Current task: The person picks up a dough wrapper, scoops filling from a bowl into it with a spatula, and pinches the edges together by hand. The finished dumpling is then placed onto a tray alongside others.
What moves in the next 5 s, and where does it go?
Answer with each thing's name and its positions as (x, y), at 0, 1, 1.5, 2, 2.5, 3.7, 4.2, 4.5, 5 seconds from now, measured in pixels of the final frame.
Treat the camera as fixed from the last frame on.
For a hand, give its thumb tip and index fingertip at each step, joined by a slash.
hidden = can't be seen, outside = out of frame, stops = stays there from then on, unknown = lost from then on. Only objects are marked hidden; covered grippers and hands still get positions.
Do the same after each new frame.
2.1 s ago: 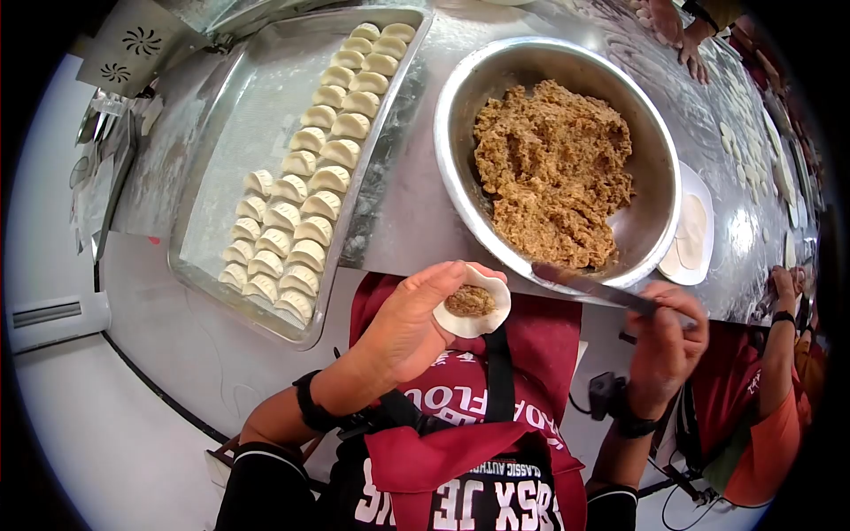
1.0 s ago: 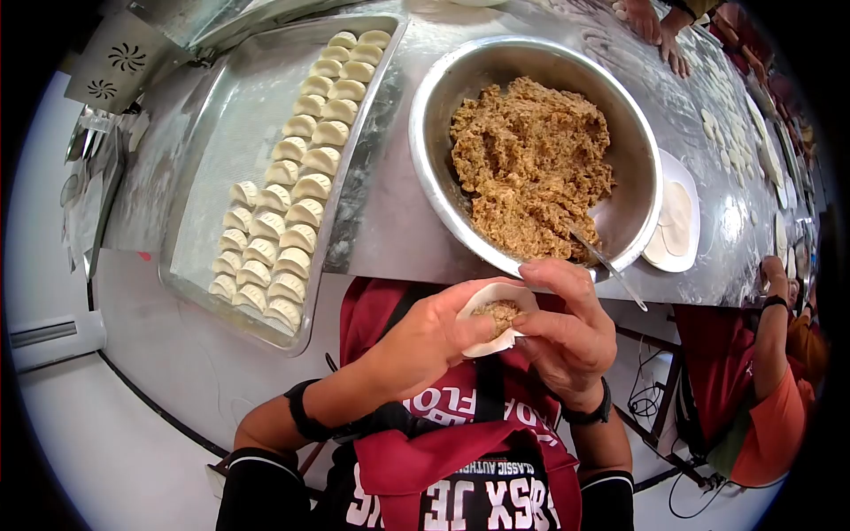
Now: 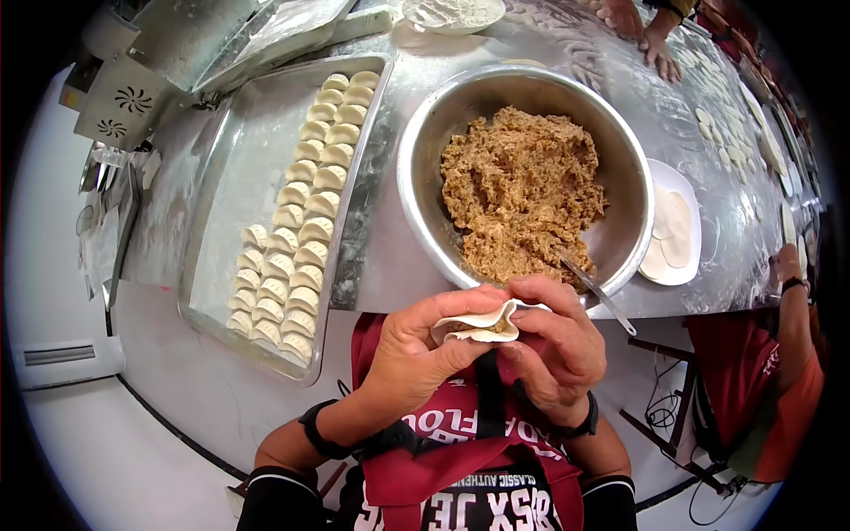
dumpling wrapper with filling: (481, 325) (474, 326) (475, 325) (477, 331) (473, 329) (473, 331) (473, 344) (477, 324) (477, 333)
right hand: (498, 343)/(515, 312) (492, 335)/(510, 306) (490, 333)/(507, 312) (490, 341)/(505, 317) (484, 344)/(499, 322) (481, 345)/(490, 322) (479, 350)/(489, 324) (483, 345)/(494, 317) (483, 338)/(493, 321)

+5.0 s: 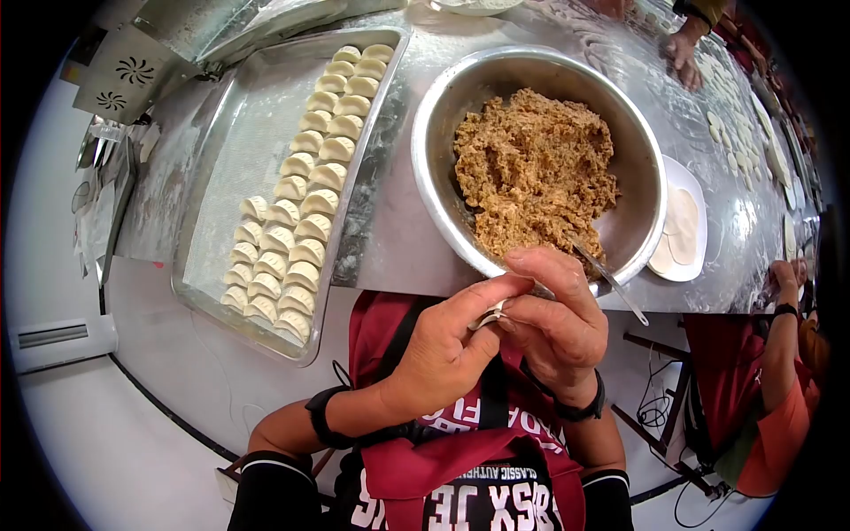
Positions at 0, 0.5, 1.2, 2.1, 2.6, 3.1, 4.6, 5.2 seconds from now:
dumpling wrapper with filling: (491, 315) (496, 307) (503, 316) (508, 319) (519, 329) (518, 328) (514, 341) (498, 328)
left hand: (492, 329)/(513, 277) (505, 320)/(516, 270) (486, 329)/(508, 265) (489, 335)/(512, 274) (502, 329)/(523, 292) (485, 298)/(525, 301) (479, 298)/(530, 308) (483, 291)/(523, 301)
right hand: (498, 320)/(511, 302) (501, 324)/(513, 299) (499, 323)/(512, 300) (501, 326)/(511, 300) (516, 322)/(524, 303) (502, 337)/(509, 300) (494, 360)/(496, 322) (499, 340)/(498, 320)

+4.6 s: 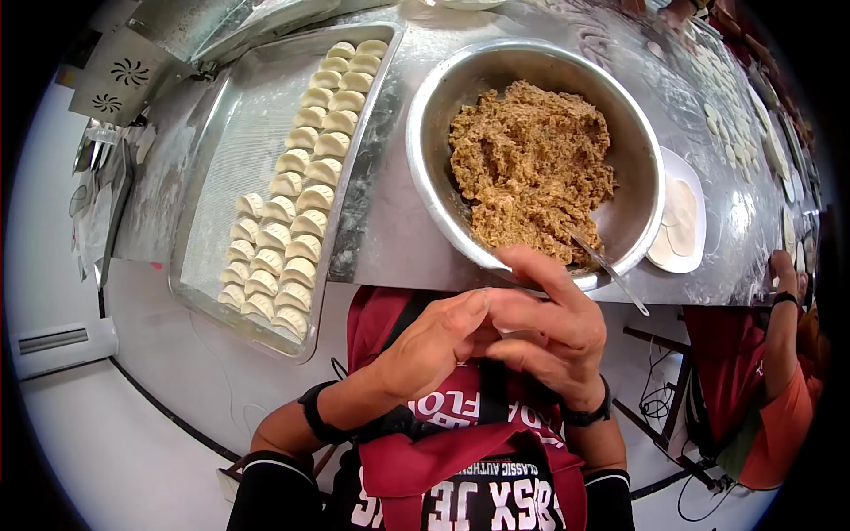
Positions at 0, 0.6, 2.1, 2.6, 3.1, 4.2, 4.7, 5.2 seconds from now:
dumpling wrapper with filling: (513, 333) (496, 320) (485, 305) (483, 305) (479, 300) (498, 324) (504, 327) (506, 329)
left hand: (476, 290)/(528, 299) (480, 282)/(521, 292) (467, 259)/(510, 259) (468, 262)/(506, 258) (466, 258)/(505, 258) (476, 270)/(538, 292) (493, 277)/(546, 303) (501, 283)/(547, 304)
right hand: (493, 353)/(494, 314) (497, 332)/(496, 312) (479, 321)/(497, 274) (475, 325)/(497, 275) (481, 311)/(496, 276) (489, 342)/(496, 314) (498, 341)/(501, 327) (503, 339)/(508, 323)

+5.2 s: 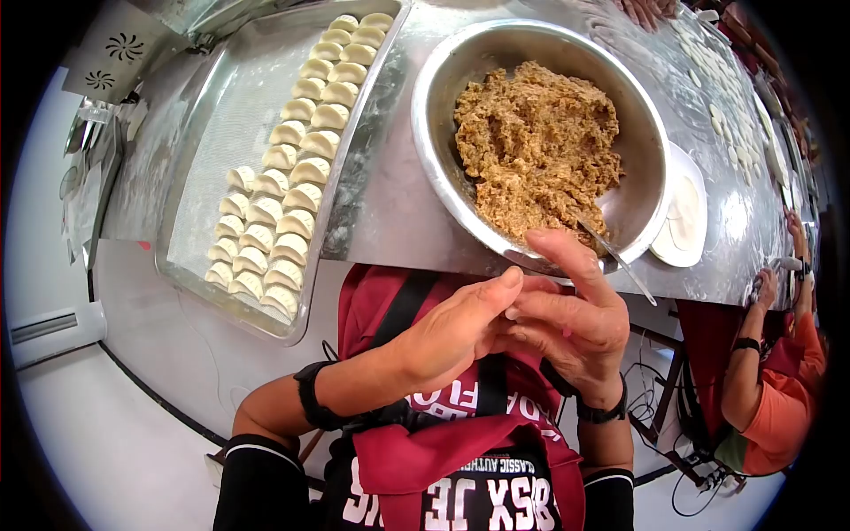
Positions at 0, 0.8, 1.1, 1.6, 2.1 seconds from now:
dumpling wrapper with filling: (515, 313) (525, 314) (528, 315) (521, 301) (509, 297)
left hand: (513, 264)/(556, 289) (519, 270)/(559, 297) (500, 256)/(554, 286) (496, 247)/(554, 269) (488, 234)/(546, 248)
right hand: (512, 324)/(519, 306) (502, 351)/(515, 321) (508, 337)/(519, 292) (517, 317)/(532, 288) (507, 312)/(520, 273)

